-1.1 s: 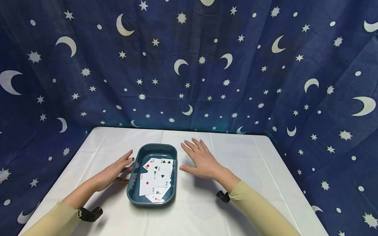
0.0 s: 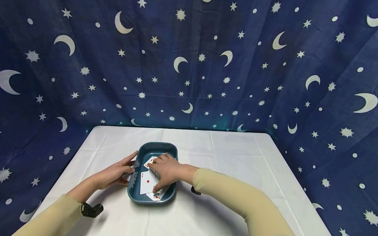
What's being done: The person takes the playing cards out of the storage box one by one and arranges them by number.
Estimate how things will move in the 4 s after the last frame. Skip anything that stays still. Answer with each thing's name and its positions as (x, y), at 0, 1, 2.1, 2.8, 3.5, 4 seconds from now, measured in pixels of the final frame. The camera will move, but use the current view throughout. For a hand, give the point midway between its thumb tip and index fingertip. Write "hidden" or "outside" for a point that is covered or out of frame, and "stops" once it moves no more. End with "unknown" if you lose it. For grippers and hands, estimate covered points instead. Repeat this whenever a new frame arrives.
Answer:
ace of diamonds card: (148, 182) (149, 182) (174, 158) (210, 149) (211, 156) (212, 156)
right hand: (150, 179) (152, 184) (177, 159) (213, 150) (214, 157) (214, 157)

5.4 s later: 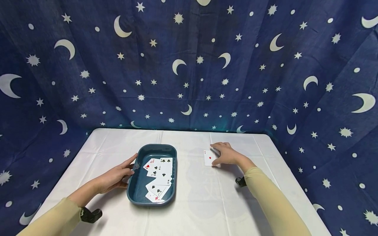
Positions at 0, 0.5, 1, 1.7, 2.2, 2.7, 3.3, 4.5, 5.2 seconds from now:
ace of clubs card: (164, 175) (164, 175) (164, 175) (164, 175) (163, 175) (162, 175) (158, 171) (191, 150) (217, 150)
right hand: (212, 155) (197, 149) (177, 158) (161, 175) (166, 179) (165, 177) (161, 174) (193, 151) (220, 151)

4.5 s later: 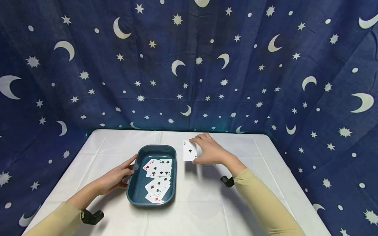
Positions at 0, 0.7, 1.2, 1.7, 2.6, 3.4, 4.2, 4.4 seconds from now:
ace of clubs card: (190, 151) (217, 151) (226, 155) (229, 157) stops
right hand: (192, 152) (219, 151) (229, 155) (231, 158) (233, 160) (234, 159) (225, 147) (219, 146)

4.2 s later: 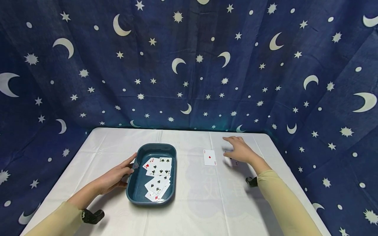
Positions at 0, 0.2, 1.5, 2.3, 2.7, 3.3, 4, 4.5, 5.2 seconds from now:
four of clubs card: (165, 167) (165, 167) (165, 167) (163, 167) (159, 171) (158, 170) (158, 170) (159, 164) (191, 157)
right hand: (225, 146) (219, 145) (163, 160) (164, 172) (160, 172) (162, 172) (160, 171) (160, 164) (194, 158)

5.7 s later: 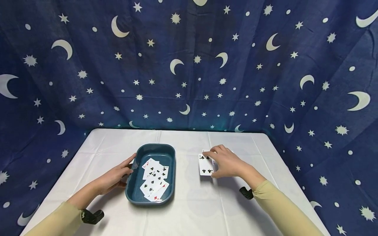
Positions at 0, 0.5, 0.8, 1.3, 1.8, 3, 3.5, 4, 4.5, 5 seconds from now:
four of clubs card: (206, 165) (212, 176) (213, 180) stops
right hand: (209, 165) (215, 176) (216, 181) (216, 183) (216, 183) (196, 165) (169, 166) (155, 179) (156, 188) (156, 181)

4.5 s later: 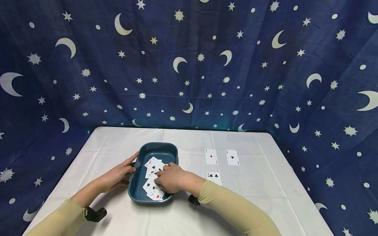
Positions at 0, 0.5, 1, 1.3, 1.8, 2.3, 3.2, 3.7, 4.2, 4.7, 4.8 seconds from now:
five of spades card: (154, 184) (155, 182) (153, 178) (153, 177) (153, 175) (166, 165) (208, 178) (218, 198) (219, 212) stops
right hand: (159, 187) (158, 180) (157, 181) (157, 181) (157, 177) (169, 167) (210, 180) (221, 200) (223, 215) stops

